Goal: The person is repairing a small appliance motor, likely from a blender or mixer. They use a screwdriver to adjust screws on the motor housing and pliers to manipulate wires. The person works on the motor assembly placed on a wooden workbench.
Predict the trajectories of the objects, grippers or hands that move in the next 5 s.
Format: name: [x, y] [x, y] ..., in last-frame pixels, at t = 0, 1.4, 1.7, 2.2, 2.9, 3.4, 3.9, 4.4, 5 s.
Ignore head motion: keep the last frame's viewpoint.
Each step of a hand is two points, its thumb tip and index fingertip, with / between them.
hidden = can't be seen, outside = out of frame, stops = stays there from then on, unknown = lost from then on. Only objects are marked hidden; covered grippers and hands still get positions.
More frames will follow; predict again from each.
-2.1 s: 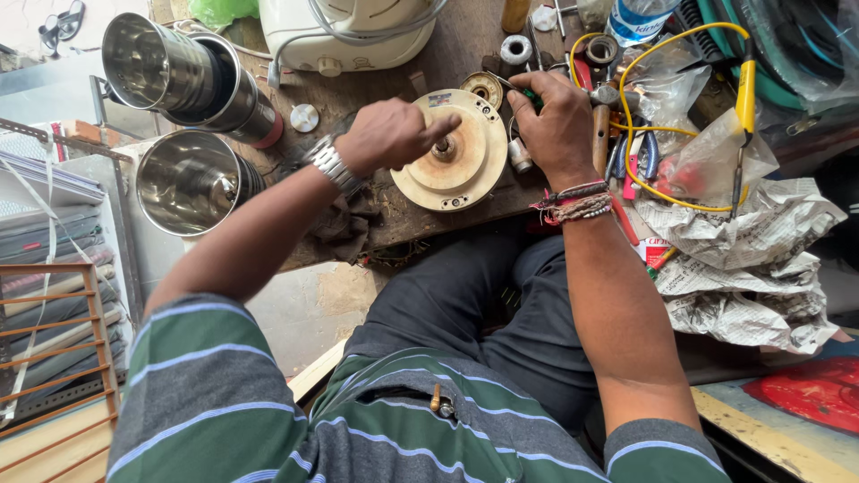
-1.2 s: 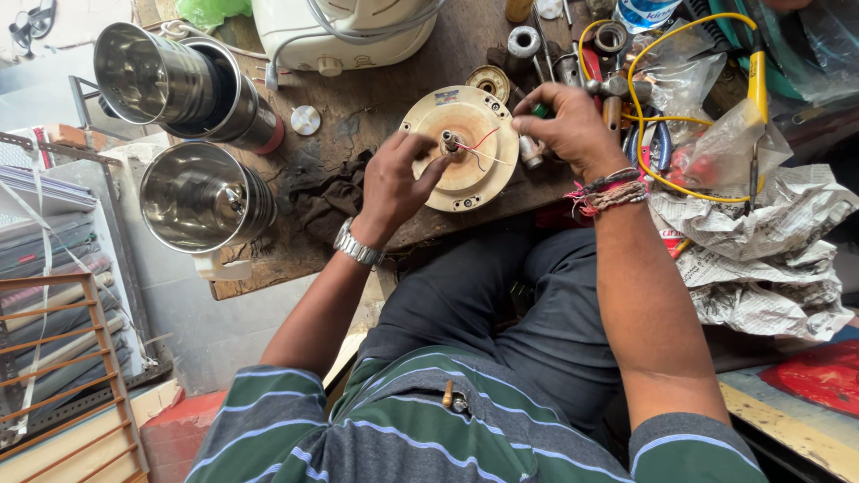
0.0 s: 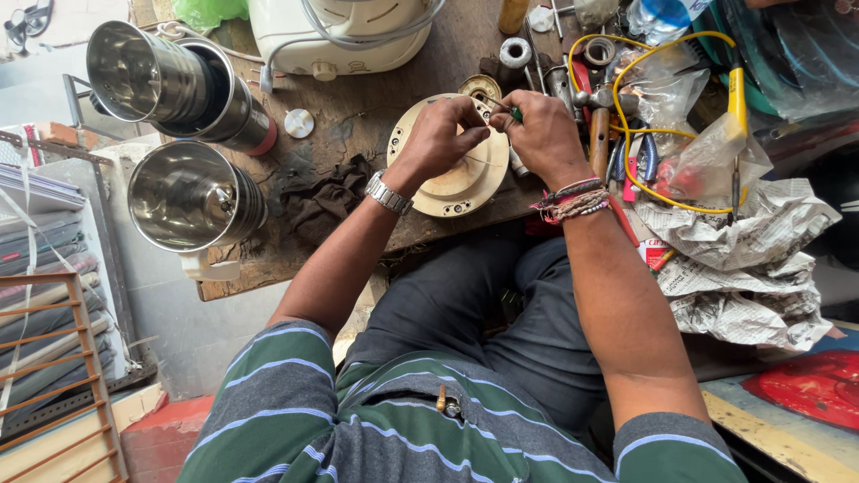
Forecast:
green-handled screwdriver: [509, 111] [510, 120] [487, 134] [506, 115] [502, 124] [519, 118] [505, 134] [507, 137] [502, 140]
left hand: [487, 134]/[480, 127] [460, 146]/[459, 140] [465, 150]/[466, 139] [460, 144]/[457, 138] [468, 157]/[455, 153] [475, 164]/[476, 160] [472, 158]/[463, 154] [472, 149]/[465, 143] [470, 152]/[468, 144]
right hand: [491, 120]/[501, 112] [482, 123]/[483, 108] [466, 142]/[461, 124] [478, 117]/[489, 108] [472, 124]/[492, 125] [491, 119]/[505, 115] [485, 135]/[496, 127] [483, 142]/[489, 130] [479, 151]/[484, 127]

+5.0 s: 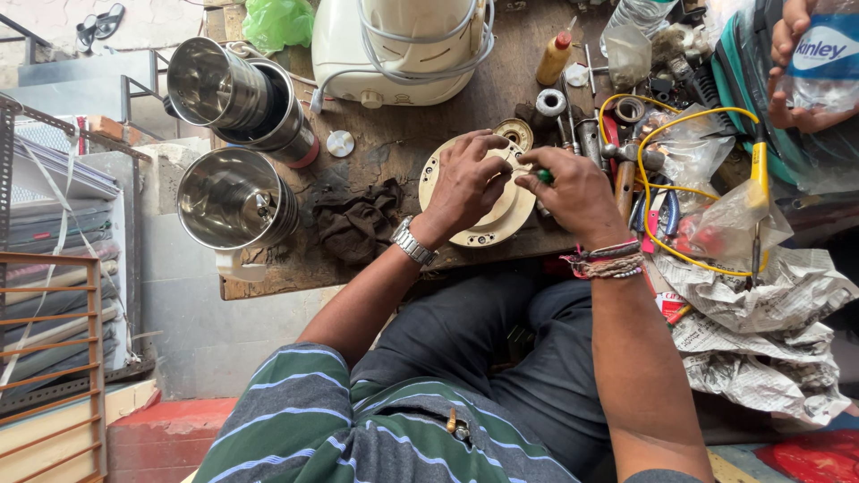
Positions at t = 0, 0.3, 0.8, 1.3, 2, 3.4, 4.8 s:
green-handled screwdriver: [538, 173] [532, 180] [533, 171] [552, 162] [567, 148] [674, 146] [593, 144]
white cylindrical capacitor with bracket: [551, 195] [551, 195] [551, 195] [551, 195] [551, 195] [551, 195] [567, 142]
left hand: [504, 180]/[504, 173] [504, 184]/[504, 176] [511, 187]/[504, 178] [510, 188]/[505, 178] [422, 181]/[423, 161] [462, 195]/[444, 144] [490, 213]/[438, 168]
right hand: [515, 180]/[523, 159] [517, 185]/[518, 164] [518, 173]/[526, 166] [521, 157]/[548, 169] [547, 140]/[550, 139] [662, 108]/[662, 104] [573, 150]/[595, 138]

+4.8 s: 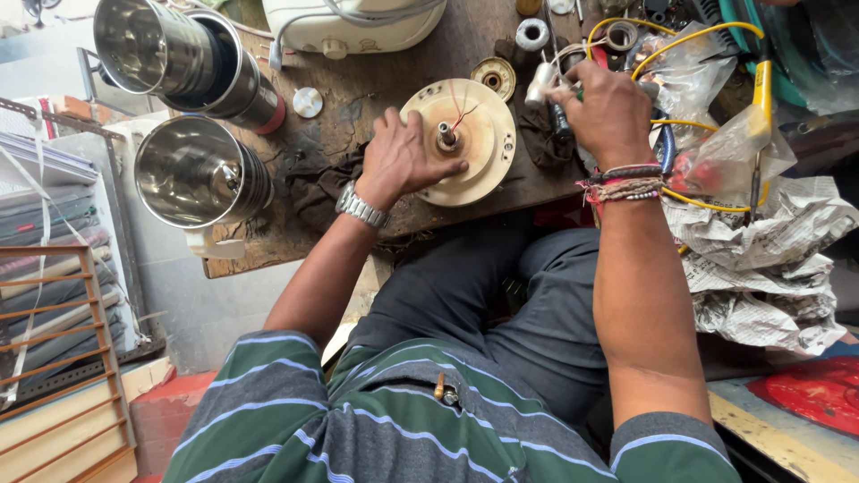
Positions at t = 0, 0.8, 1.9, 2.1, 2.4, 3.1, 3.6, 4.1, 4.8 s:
round cream motor housing with shaft and wires: [455, 142] [447, 139] [448, 141] [448, 141] [448, 141] [448, 141] [448, 141] [457, 140] [463, 122]
green-handled screwdriver: [570, 85] [463, 137] [494, 116] [510, 98] [517, 88] [507, 115] [562, 89] [566, 80] [505, 111]
white cylindrical capacitor with bracket: [541, 85] [425, 141] [430, 137] [430, 137] [430, 137] [430, 137] [430, 137] [430, 137] [444, 124]
left hand: [466, 171]/[409, 127] [433, 187]/[419, 109] [401, 136]/[386, 99] [357, 104]/[350, 89] [363, 93]/[362, 93] [466, 95]/[470, 101] [384, 114]/[359, 94] [409, 138]/[383, 114] [457, 149]/[426, 89]
right hand: [549, 94]/[571, 77] [451, 146]/[453, 126] [468, 126]/[477, 101] [488, 99]/[502, 88] [497, 86]/[509, 83] [483, 101]/[481, 81] [532, 73]/[539, 61] [542, 67]/[547, 57] [487, 123]/[486, 111]

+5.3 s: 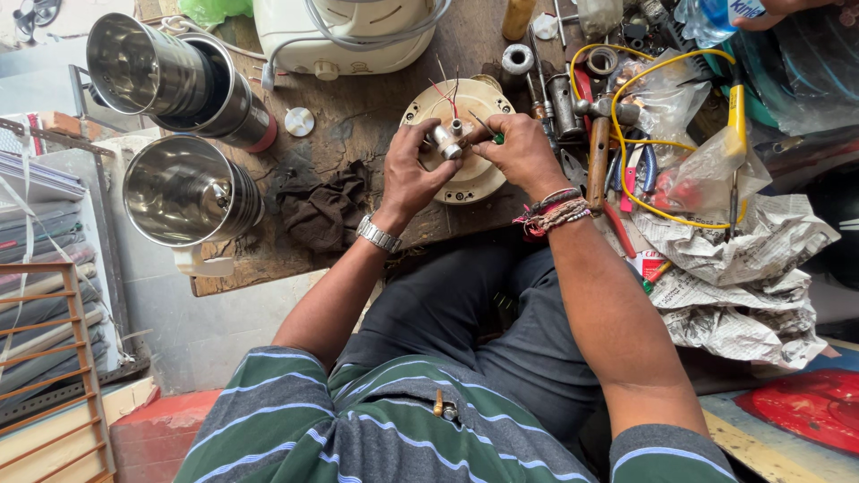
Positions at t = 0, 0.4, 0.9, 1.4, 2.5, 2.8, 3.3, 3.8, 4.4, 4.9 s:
white cylindrical capacitor with bracket: [446, 142] [446, 143] [445, 147] [442, 147] [446, 144] [453, 141] [453, 133] [453, 136] [456, 136] [463, 140]
left hand: [457, 163]/[437, 122] [457, 165]/[438, 122] [448, 170]/[443, 122] [445, 170]/[442, 122] [447, 164]/[454, 119] [464, 157]/[451, 115] [470, 143]/[445, 109] [472, 143]/[445, 112] [472, 146]/[446, 111] [481, 151]/[453, 112]
right hand: [476, 147]/[475, 134] [469, 143]/[486, 130] [474, 145]/[482, 128] [469, 152]/[477, 130] [470, 139]/[479, 124] [470, 131]/[483, 118] [495, 144]/[492, 119] [489, 151]/[491, 130] [493, 130]/[499, 139] [499, 144]/[515, 134]

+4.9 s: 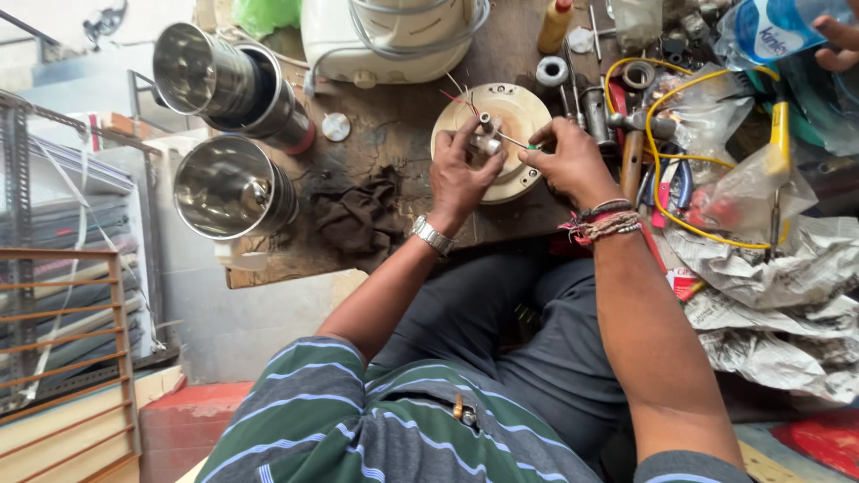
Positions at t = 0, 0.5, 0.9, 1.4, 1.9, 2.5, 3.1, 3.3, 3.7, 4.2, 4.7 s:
green-handled screwdriver: [528, 146] [516, 147] [515, 144] [517, 144] [514, 145] [514, 147] [518, 146] [511, 145] [514, 149] [504, 148] [543, 137]
white cylindrical capacitor with bracket: [487, 144] [479, 143] [477, 142] [478, 143] [477, 143] [478, 144] [476, 143] [477, 143] [475, 144] [474, 143] [473, 128]
left hand: [503, 156]/[477, 116] [495, 154]/[469, 116] [494, 154]/[469, 117] [493, 154]/[467, 117] [494, 153]/[469, 118] [493, 155]/[469, 119] [491, 156]/[469, 118] [491, 154]/[469, 117] [487, 156]/[472, 116] [488, 155]/[473, 117] [463, 150]/[475, 101]
right hand: [522, 150]/[538, 140] [517, 131]/[522, 149] [519, 139]/[518, 142] [511, 142]/[527, 140] [510, 142]/[519, 142] [513, 135]/[519, 149] [504, 151]/[519, 132] [506, 150]/[509, 137] [502, 148]/[506, 133] [500, 149]/[492, 140] [542, 136]/[547, 136]

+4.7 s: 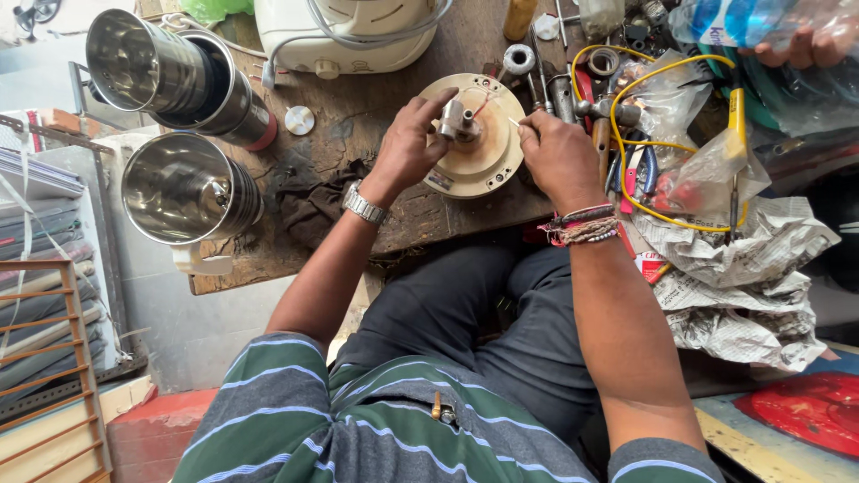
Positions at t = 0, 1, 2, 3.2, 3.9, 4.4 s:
green-handled screwdriver: [521, 127] [560, 99] [566, 106] [538, 136] [516, 132] [514, 133]
white cylindrical capacitor with bracket: [451, 119] hidden [487, 127] [472, 125] hidden hidden
left hand: [441, 142]/[452, 92] [503, 140]/[503, 50] [487, 120]/[468, 107] [493, 104]/[444, 113] [486, 117]/[455, 114] [480, 108]/[449, 123]
right hand: [520, 127]/[525, 126] [561, 95]/[567, 96] [562, 104]/[568, 104] [535, 147]/[538, 130] [509, 142]/[512, 126] [505, 143]/[507, 129]

